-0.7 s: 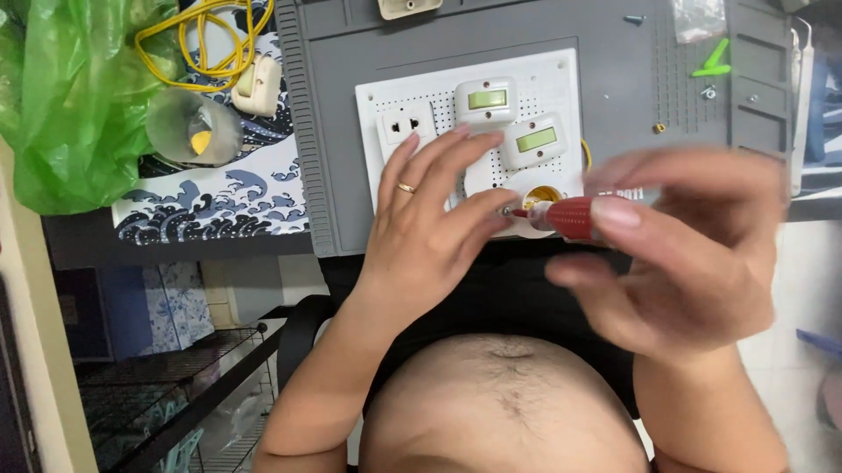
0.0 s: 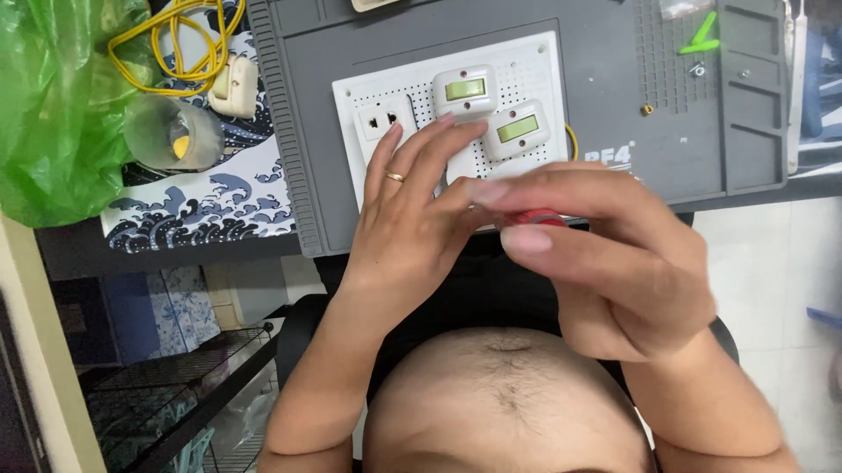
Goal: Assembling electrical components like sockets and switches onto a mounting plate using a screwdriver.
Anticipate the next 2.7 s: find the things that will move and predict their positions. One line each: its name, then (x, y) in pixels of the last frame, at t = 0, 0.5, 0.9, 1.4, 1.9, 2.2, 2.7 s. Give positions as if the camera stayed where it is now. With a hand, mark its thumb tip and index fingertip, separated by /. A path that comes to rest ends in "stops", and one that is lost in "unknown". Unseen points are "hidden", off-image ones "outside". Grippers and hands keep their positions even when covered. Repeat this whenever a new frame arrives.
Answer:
red-handled screwdriver: (529, 221) (528, 227) (525, 226) (625, 173) (706, 131) (747, 109) (787, 107)
left hand: (486, 208)/(489, 198) (479, 217)/(483, 205) (490, 213)/(487, 198) (472, 210)/(490, 195) (484, 199)/(474, 197) (605, 96)/(600, 84) (655, 117)/(659, 76)
right hand: (536, 239)/(519, 240) (536, 240)/(511, 256) (545, 248)/(519, 252) unknown

